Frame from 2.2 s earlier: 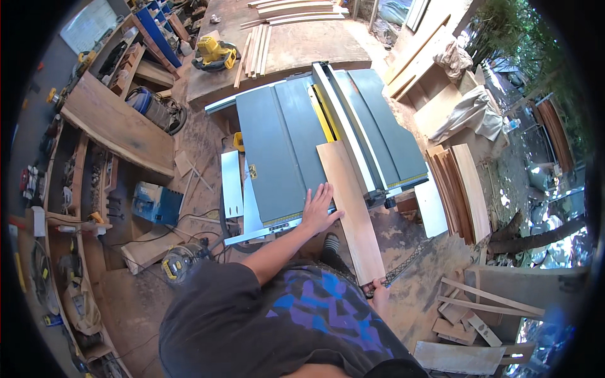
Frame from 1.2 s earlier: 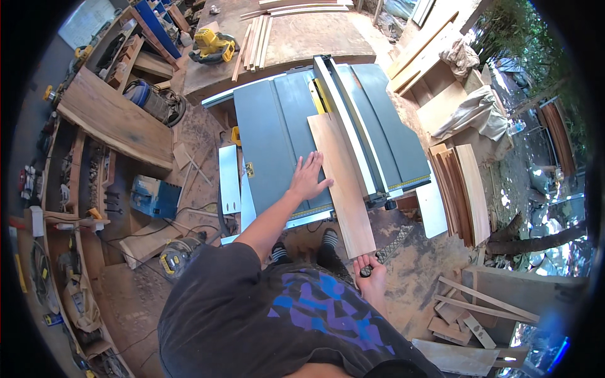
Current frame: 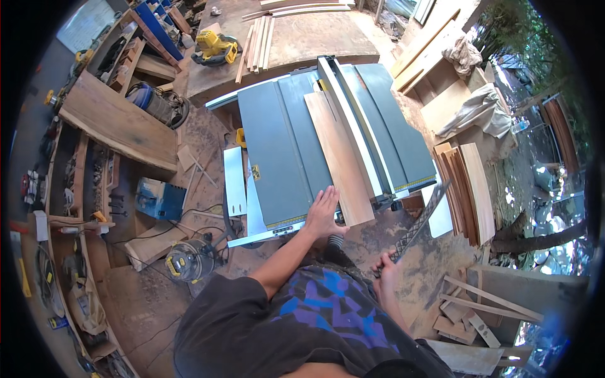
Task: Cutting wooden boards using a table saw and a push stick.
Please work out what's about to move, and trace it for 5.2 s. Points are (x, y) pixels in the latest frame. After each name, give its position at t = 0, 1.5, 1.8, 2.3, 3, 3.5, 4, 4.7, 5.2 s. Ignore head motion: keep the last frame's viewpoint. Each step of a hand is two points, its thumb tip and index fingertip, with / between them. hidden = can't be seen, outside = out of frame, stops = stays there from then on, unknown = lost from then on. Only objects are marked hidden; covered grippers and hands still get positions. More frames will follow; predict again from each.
wide wooden board: (340, 156) (322, 103) (317, 93) (315, 86) (315, 93) (332, 171) (334, 173) (362, 212) (358, 195)
black push stick: (413, 230) (363, 179) (359, 168) (356, 156) (334, 100) (410, 205) (395, 228) (401, 275) (400, 263)
thin wooden strip: hidden hidden hidden (326, 78) (309, 48) (302, 37) stops
left hand: (346, 228)/(337, 188) (328, 163)/(318, 129) (325, 153)/(322, 132) (320, 139)/(319, 121) (322, 147)/(319, 128) (331, 200)/(321, 174) (335, 200)/(318, 169) (356, 230)/(345, 194) (353, 209)/(340, 174)
right hand: (386, 254)/(389, 249) (374, 246)/(376, 215) (370, 234)/(371, 202) (367, 216)/(368, 186) (349, 138)/(347, 115) (383, 240)/(387, 235) (370, 239)/(371, 237) (384, 279)/(389, 278) (380, 268)/(386, 267)

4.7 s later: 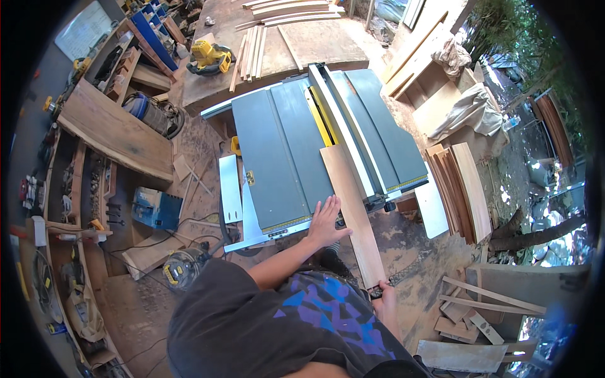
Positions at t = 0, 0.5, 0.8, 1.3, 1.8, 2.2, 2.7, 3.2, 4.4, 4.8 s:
wide wooden board: (354, 214) (349, 197) (343, 185) (339, 167) (334, 156) (329, 141) (322, 129) (317, 118) (305, 93) (299, 85)
black push stick: (397, 275) (395, 262) (389, 251) (388, 233) (394, 226) (377, 219) (366, 210) (360, 194) (345, 158) (327, 115)
thin wooden strip: hidden hidden hidden hidden hidden hidden hidden hidden (316, 89) (305, 70)
left hand: (349, 231)/(336, 197) (345, 211)/(331, 178) (339, 197)/(325, 165) (349, 232)/(337, 197) (347, 225)/(333, 184) (339, 206)/(326, 166) (334, 190)/(321, 152) (329, 178)/(322, 155) (314, 141)/(309, 122) (309, 130)/(305, 113)
right hand: (380, 280)/(385, 278) (376, 268)/(381, 267) (375, 258)/(377, 257) (372, 237)/(373, 236) (376, 233)/(376, 231) (386, 277)/(387, 266) (383, 271)/(382, 246) (377, 257)/(376, 229) (362, 216)/(357, 186) (344, 161)/(340, 134)

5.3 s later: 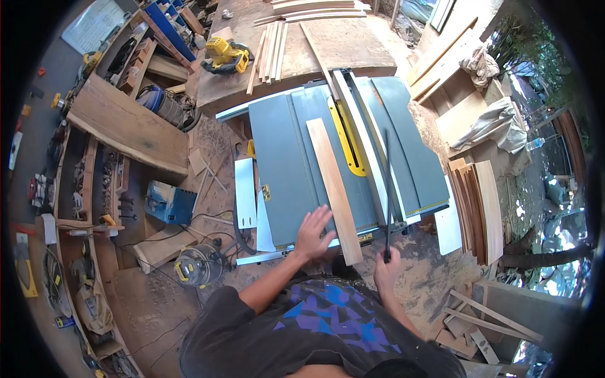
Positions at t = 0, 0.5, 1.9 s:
wide wooden board: (335, 189) (336, 207) (362, 237)
black push stick: (388, 197) (328, 89) (411, 277)
thin wooden strip: (328, 77) (315, 73) (262, 88)
left hand: (334, 234)/(332, 211) (330, 208)/(322, 184) (361, 250)/(352, 220)
right hand: (379, 249)/(381, 247) (348, 131)/(349, 112) (385, 295)/(389, 294)

